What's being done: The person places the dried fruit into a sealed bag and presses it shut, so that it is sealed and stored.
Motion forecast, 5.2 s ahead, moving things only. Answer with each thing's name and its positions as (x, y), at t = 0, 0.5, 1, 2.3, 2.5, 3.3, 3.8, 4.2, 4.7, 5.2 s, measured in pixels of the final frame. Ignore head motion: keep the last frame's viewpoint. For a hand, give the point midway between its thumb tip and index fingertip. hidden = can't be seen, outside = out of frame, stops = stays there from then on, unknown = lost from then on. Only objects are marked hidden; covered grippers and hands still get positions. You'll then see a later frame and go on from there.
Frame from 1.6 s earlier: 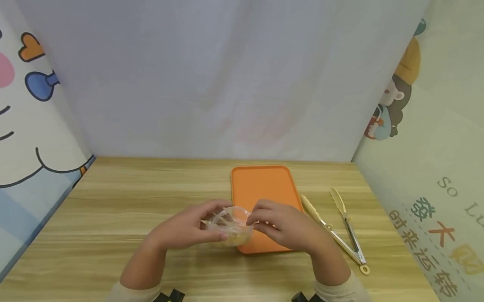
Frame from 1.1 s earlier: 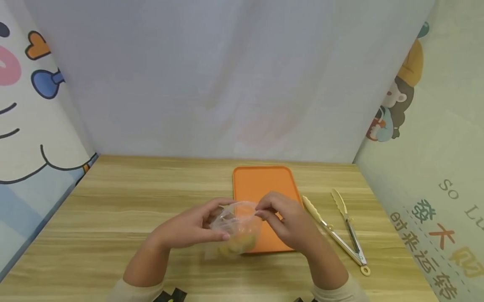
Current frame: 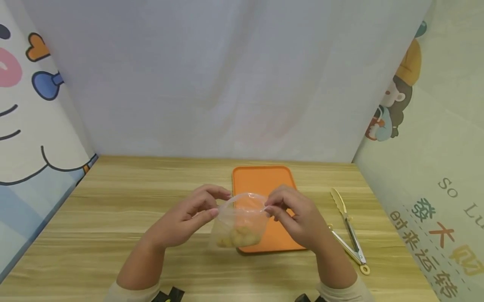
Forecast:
clear zip bag of dried fruit: (239, 224) (235, 228) (233, 231) (242, 248) (242, 246) stops
left hand: (214, 210) (211, 207) (208, 200) (219, 221) (220, 219) stops
right hand: (262, 206) (261, 212) (260, 213) (266, 224) (268, 221) (269, 220) (269, 218) (265, 218) stops

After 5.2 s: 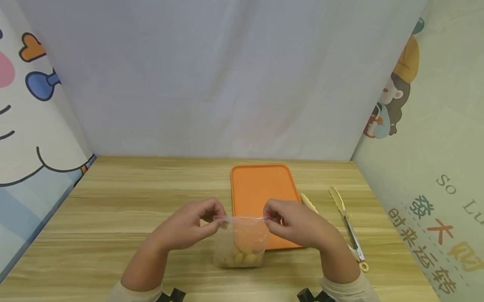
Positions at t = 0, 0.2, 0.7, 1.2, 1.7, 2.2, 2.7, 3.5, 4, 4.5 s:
right hand: (263, 218) (260, 218) (261, 218) (259, 217) (255, 216) (256, 217) (251, 218) (253, 218) (251, 219) (250, 219)

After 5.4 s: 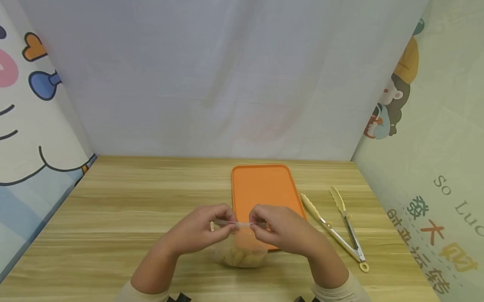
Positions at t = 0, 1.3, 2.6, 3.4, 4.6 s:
left hand: (233, 224) (238, 225) (238, 223) (228, 219) (217, 214)
right hand: (251, 223) (245, 223) (242, 221) (251, 217) (263, 213)

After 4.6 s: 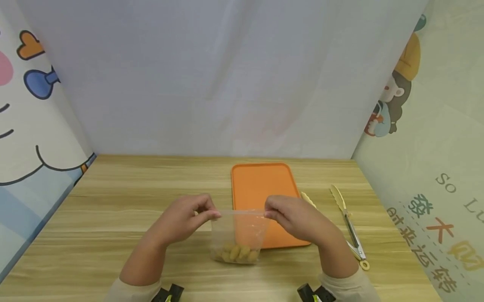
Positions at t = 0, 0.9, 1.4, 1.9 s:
clear zip bag of dried fruit: (238, 237) (229, 248) (215, 235) (213, 229)
left hand: (216, 213) (203, 218) (194, 202) (192, 196)
right hand: (263, 213) (254, 215) (237, 199) (233, 194)

